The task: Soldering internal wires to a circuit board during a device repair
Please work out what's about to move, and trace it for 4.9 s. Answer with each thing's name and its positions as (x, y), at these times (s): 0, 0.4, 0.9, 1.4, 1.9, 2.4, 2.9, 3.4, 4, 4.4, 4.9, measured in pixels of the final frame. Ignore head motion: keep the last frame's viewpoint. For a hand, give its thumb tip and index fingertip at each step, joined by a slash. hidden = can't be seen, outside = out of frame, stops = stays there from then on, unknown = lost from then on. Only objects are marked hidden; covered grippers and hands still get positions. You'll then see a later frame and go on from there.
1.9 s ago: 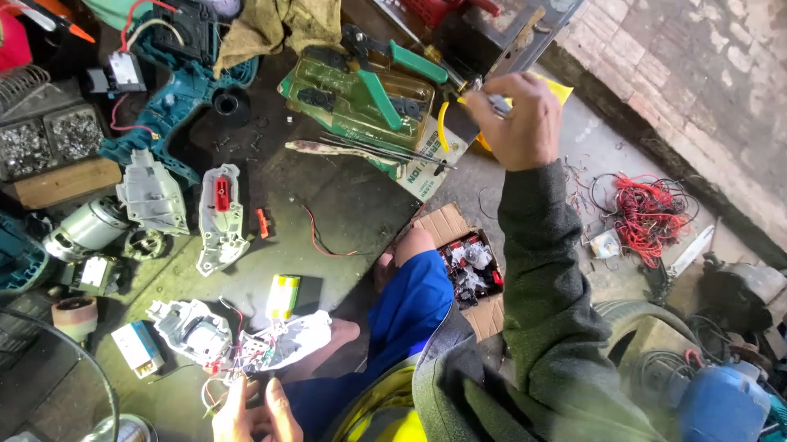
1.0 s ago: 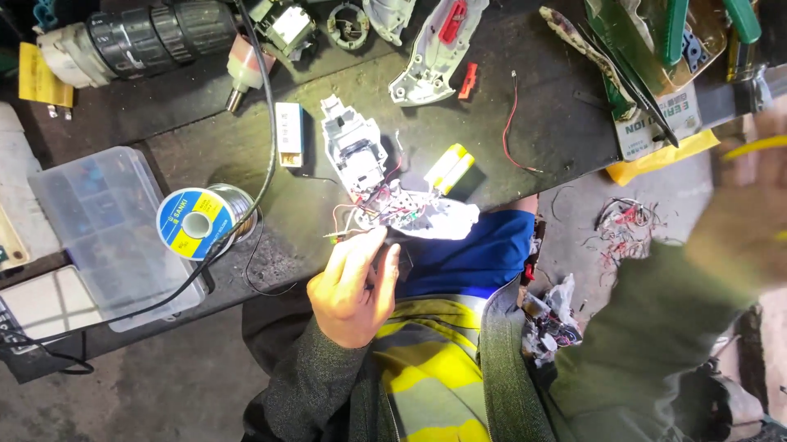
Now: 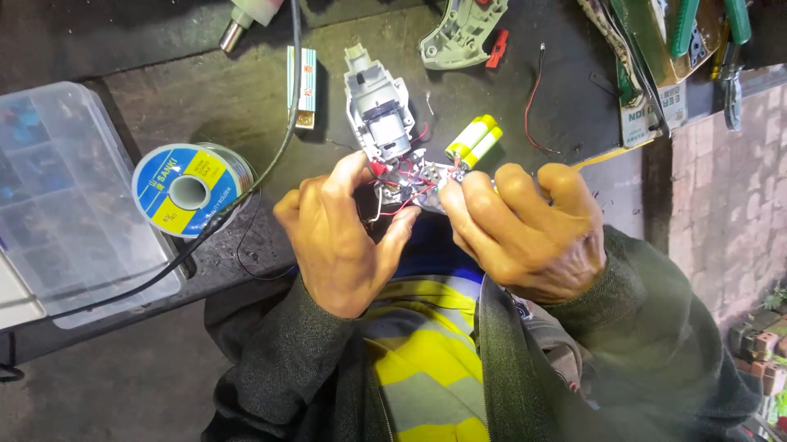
left hand: (414, 204)/(360, 157) (415, 203)/(382, 157) (407, 199)/(402, 177) (394, 202)/(409, 170) (391, 203)/(406, 170) (434, 202)/(415, 168) (431, 198)/(412, 167) (432, 195)/(411, 163) (430, 188)/(414, 165) stops
right hand: (455, 211)/(450, 184) (453, 188)/(447, 179) (442, 191)/(440, 179) (432, 188)/(434, 181) (443, 207)/(455, 181) (461, 200)/(466, 181) (460, 197)/(463, 175) (456, 194)/(458, 179) (458, 163)/(456, 165) (456, 148)/(465, 160) (455, 144)/(478, 171)

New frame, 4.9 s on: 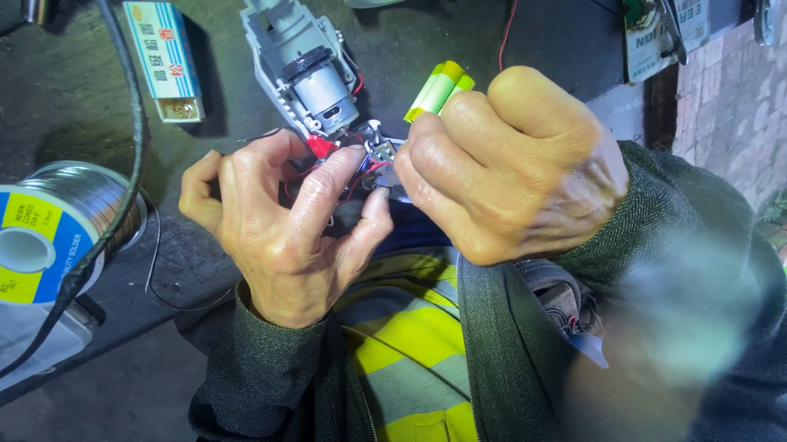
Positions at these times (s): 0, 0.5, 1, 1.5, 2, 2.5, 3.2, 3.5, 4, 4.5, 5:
yellow-handled cutting pliers: hidden (412, 232) (528, 232) (568, 207) (612, 184) (637, 130) (587, 261) (557, 245) (569, 232) (658, 226) (661, 128)
left hand: (386, 179)/(357, 151) (382, 185)/(356, 154) (343, 238)/(279, 158) (236, 201)/(201, 170) (197, 182)/(203, 175) (396, 384)/(392, 355) (540, 274)/(542, 270) (521, 254)/(524, 256) (505, 262)/(504, 233) (488, 266)/(483, 251) (414, 273)/(412, 259)
right hand: (400, 130)/(439, 161) (427, 217)/(442, 190) (517, 213)/(525, 193) (551, 196)/(570, 173) (594, 171)/(616, 154) (619, 118)/(650, 92) (543, 268)/(559, 263) (516, 253)/(536, 247) (545, 221)/(551, 222) (659, 211)/(656, 219) (639, 105)/(660, 90)

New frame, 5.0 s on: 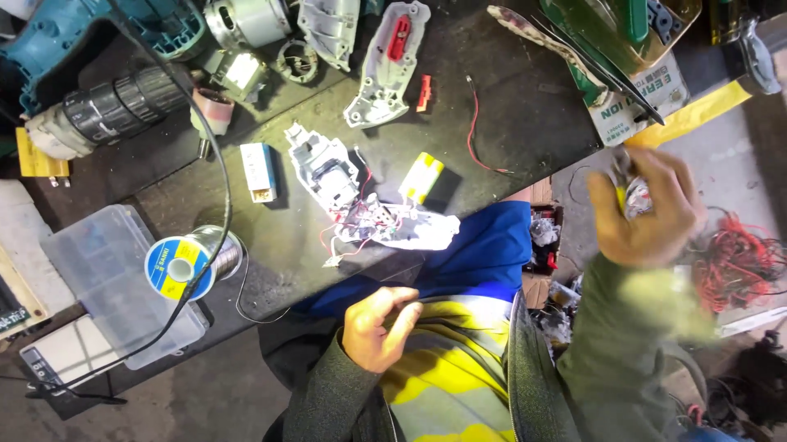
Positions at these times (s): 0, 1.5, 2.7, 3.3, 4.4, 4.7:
yellow-handled cutting pliers: (622, 182) (554, 82) stops
red and black lead with white connector: (472, 129) (522, 145) (345, 325) (334, 312) (411, 333) (419, 324)
left hand: (417, 306)/(416, 295) (409, 308)/(409, 296) (369, 340)/(377, 331) (362, 328)/(368, 322) (403, 347)/(420, 338) (400, 327)/(409, 317)
right hand: (604, 164)/(621, 151) (530, 183)/(528, 187) (388, 338)/(384, 328) (386, 330)/(384, 325) (418, 321)/(414, 311) (425, 299)/(422, 287)

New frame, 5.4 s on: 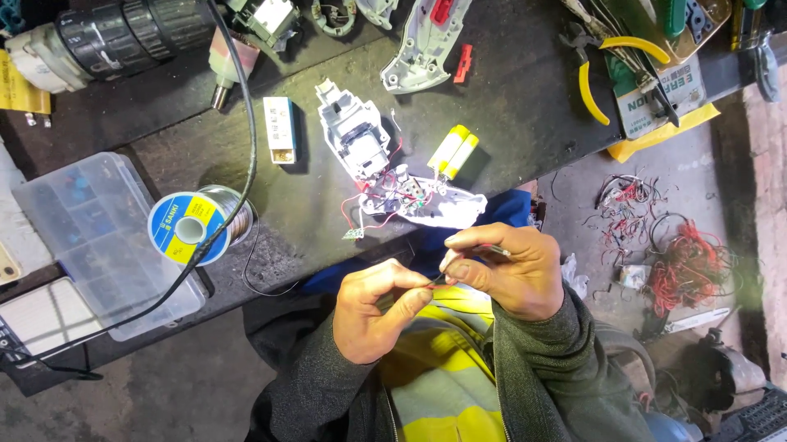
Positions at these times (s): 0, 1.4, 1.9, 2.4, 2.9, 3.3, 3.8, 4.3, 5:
red and black lead with white connector: (457, 260) (453, 248) (463, 245) (525, 186) (467, 109) (454, 113) (435, 134) (412, 148) (440, 108)
left hand: (429, 291)/(430, 290) (429, 287)/(437, 283) (421, 275)/(427, 270) (381, 271)/(384, 270) (374, 228)/(363, 196) (388, 222)/(387, 213) (394, 224)/(377, 211) (382, 229)/(380, 222) (362, 198)/(368, 188)
right hand: (450, 269)/(452, 243) (448, 262)/(435, 243) (455, 255)/(450, 249) (518, 182)/(510, 179) (447, 121)/(441, 124) (437, 125)/(434, 126) (419, 147)/(418, 146) (398, 157)/(399, 157) (418, 116)/(418, 122)

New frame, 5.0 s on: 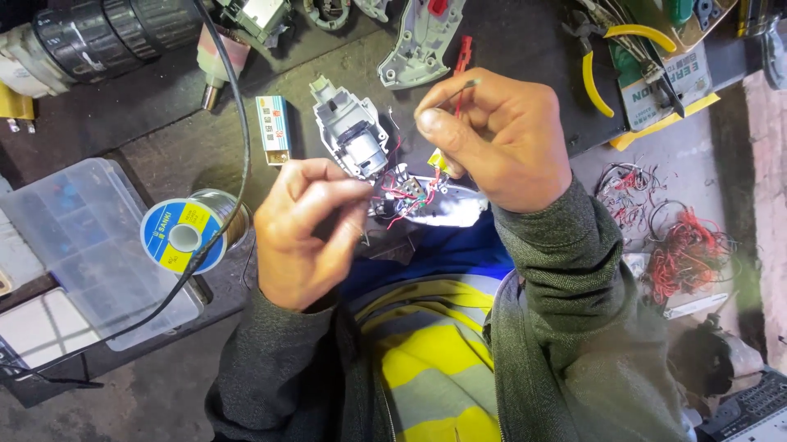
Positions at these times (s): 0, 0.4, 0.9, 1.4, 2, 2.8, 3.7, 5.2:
red and black lead with white connector: (443, 104) (464, 112) (442, 122) (425, 137) (368, 155) (374, 203) (406, 344) (410, 315)
left hand: (362, 199)/(368, 189) (369, 210)/(389, 184) (370, 207)/(384, 193) (366, 201)/(367, 182) (364, 196)/(377, 194) (359, 205)/(344, 197) (405, 363)/(407, 346) (402, 315)/(403, 322)
right hand: (420, 114)/(419, 119) (446, 122)/(442, 123) (425, 133)/(423, 133) (413, 143)/(411, 143) (366, 167)/(363, 128) (404, 223)/(403, 219) (413, 354)/(408, 343) (412, 313)/(443, 317)

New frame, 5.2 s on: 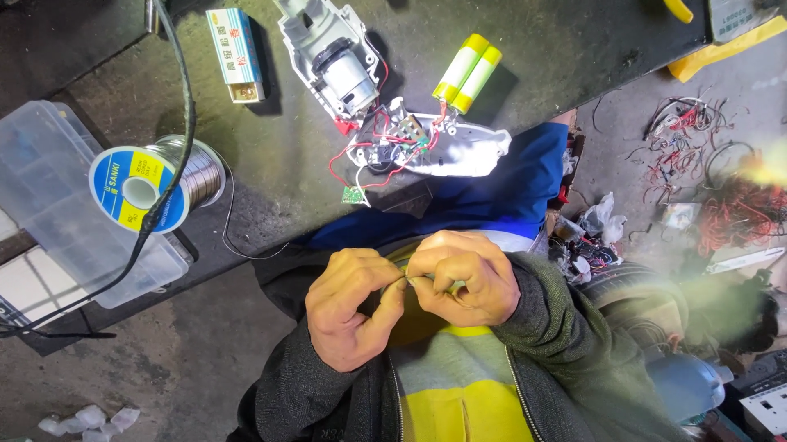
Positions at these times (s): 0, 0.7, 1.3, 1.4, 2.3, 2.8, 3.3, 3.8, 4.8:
red and black lead with white connector: (407, 277) (399, 315) (394, 303) (394, 303) (404, 271) (405, 270) (404, 271) (385, 260) (397, 272)
left hand: (399, 277)/(400, 285) (396, 277)/(396, 290) (398, 282)/(399, 287) (397, 280)/(399, 287) (393, 272)/(399, 280) (399, 271)/(399, 277) (402, 272)/(401, 275) (386, 268)/(384, 263) (398, 276)/(397, 277)
right hand: (411, 275)/(444, 281) (421, 267)/(443, 250) (412, 269)/(441, 279) (411, 269)/(441, 279) (413, 268)/(449, 261) (411, 263)/(443, 266) (409, 264)/(438, 265) (403, 266)/(423, 271) (401, 249)/(430, 281)

